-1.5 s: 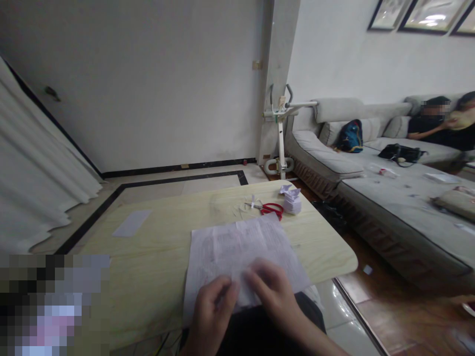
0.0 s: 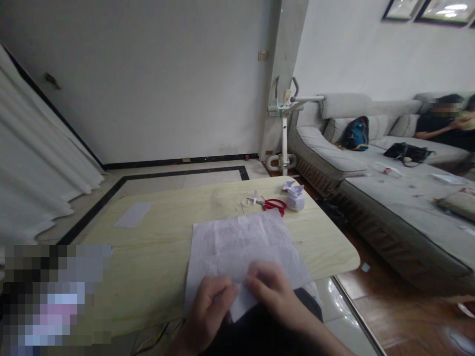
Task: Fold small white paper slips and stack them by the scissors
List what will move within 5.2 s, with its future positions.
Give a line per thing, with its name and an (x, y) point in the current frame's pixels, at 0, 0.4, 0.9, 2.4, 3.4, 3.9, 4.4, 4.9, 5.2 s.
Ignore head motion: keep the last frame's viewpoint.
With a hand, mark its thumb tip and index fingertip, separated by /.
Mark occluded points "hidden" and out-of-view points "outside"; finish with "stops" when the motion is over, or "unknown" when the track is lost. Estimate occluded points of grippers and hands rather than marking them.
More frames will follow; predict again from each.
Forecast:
small white paper slip: (242, 299) (241, 299) (243, 303) (247, 302) (246, 296) (238, 281) (237, 277) stops
left hand: (234, 286)/(232, 308) (235, 283)/(230, 306) (234, 288)/(233, 301) (236, 295)/(238, 288) (235, 287)/(233, 283) (229, 275)/(229, 274) (231, 273)/(229, 290) (230, 277)/(230, 275) (233, 280)/(236, 260)
right hand: (246, 278)/(256, 290) (245, 275)/(255, 288) (242, 285)/(250, 297) (244, 288)/(252, 298) (244, 275)/(249, 286) (245, 274)/(246, 286) (246, 269)/(250, 286) (245, 269)/(253, 288) (245, 268)/(255, 286)

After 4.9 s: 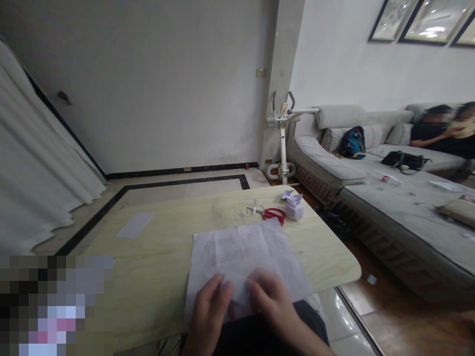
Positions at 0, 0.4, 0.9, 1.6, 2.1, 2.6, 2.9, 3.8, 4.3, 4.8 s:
small white paper slip: (239, 290) (241, 288) (243, 299) (253, 299) (258, 297) (262, 296) (249, 276) (226, 262) (242, 279) (246, 278)
left hand: (230, 288)/(230, 286) (234, 291)/(237, 270) (245, 306)/(249, 283) (245, 290)/(266, 307) unknown
right hand: (245, 280)/(253, 300) (246, 278)/(255, 297) (249, 281)/(258, 299) (254, 275)/(242, 280) (262, 258)/(225, 301) (260, 258)/(247, 303) (262, 256)/(243, 267) (263, 260)/(256, 259) (250, 272)/(253, 281) (251, 269)/(256, 282)

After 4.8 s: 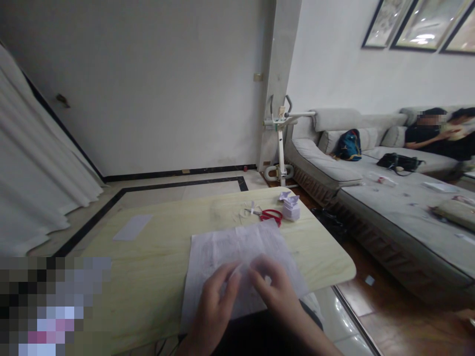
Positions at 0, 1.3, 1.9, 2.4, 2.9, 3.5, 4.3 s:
small white paper slip: (242, 277) (237, 289) (237, 289) (237, 288) (239, 283) stops
right hand: (247, 268)/(252, 281) (246, 279)/(244, 272) (248, 276)/(248, 274) (247, 274)/(249, 280) (246, 270)/(251, 277) (247, 270)/(252, 279) (249, 272)/(251, 284)

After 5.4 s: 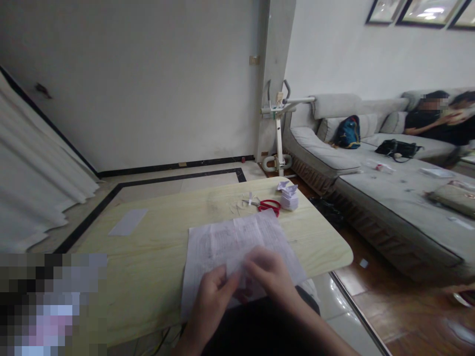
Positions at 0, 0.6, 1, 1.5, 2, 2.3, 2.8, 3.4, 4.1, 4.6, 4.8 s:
small white paper slip: (237, 272) (238, 273) (238, 273) (238, 273) (241, 276) (242, 277) (243, 275) (243, 280) (239, 274) stops
left hand: (245, 268)/(246, 279) (242, 269)/(245, 282) (241, 268)/(242, 285) (243, 270)/(239, 290) (243, 274)/(241, 290) (240, 277)/(244, 304) (240, 281)/(241, 310) (238, 287)/(233, 318) (237, 281)/(230, 310) (236, 279)/(230, 303) (236, 280)/(231, 303)
right hand: (243, 261)/(248, 269) (242, 262)/(250, 272) (242, 260)/(249, 271) (238, 264)/(246, 273) (243, 264)/(253, 275) (246, 264)/(256, 273) (241, 276)/(246, 281) (246, 266)/(257, 287) (242, 273)/(246, 289) (243, 270)/(253, 289) (244, 268)/(255, 288)

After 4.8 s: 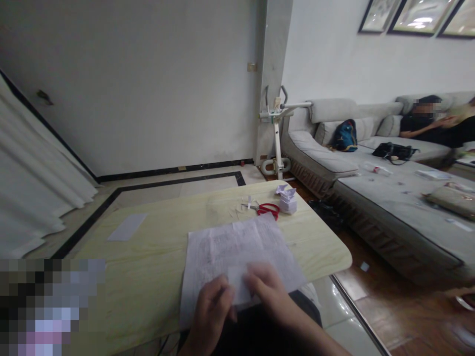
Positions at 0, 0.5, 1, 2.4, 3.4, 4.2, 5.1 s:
small white paper slip: (238, 283) (241, 286) (240, 282) (240, 287) (236, 293) stops
left hand: (236, 285)/(231, 309) (241, 288)/(240, 305) (237, 285)/(235, 299) (231, 276)/(238, 279) (227, 280)/(227, 300) (226, 281)/(225, 305) (226, 279)/(224, 305)
right hand: (244, 272)/(255, 293) (246, 274)/(258, 291) (245, 275)/(255, 289) (242, 274)/(244, 279) (239, 281)/(237, 285) (240, 282)/(239, 288) (240, 281)/(239, 288)

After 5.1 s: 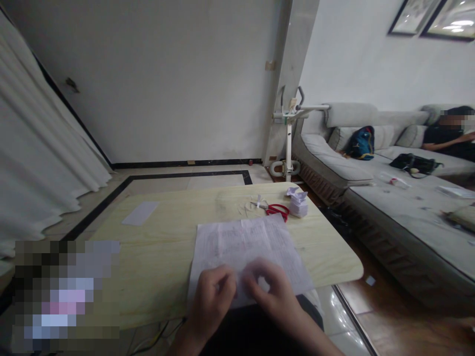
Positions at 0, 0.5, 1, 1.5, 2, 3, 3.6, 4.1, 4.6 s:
small white paper slip: (243, 287) (236, 280) (241, 268) (242, 267) (246, 272) (246, 276) (246, 276) (247, 277) (255, 286)
left hand: (235, 273)/(231, 298) (229, 265)/(232, 282) (239, 263)/(239, 270) (242, 265)/(240, 268) (245, 266)/(246, 274) (253, 277)/(256, 283) (254, 278)/(258, 282) (255, 277)/(259, 285) (254, 275)/(263, 301)
right hand: (248, 277)/(246, 284) (249, 285)/(235, 276) (254, 281)/(243, 260) (247, 270)/(245, 274) (252, 265)/(250, 265) (250, 263)/(253, 275) (252, 263)/(256, 273) (252, 264)/(256, 274) (254, 267)/(259, 278)

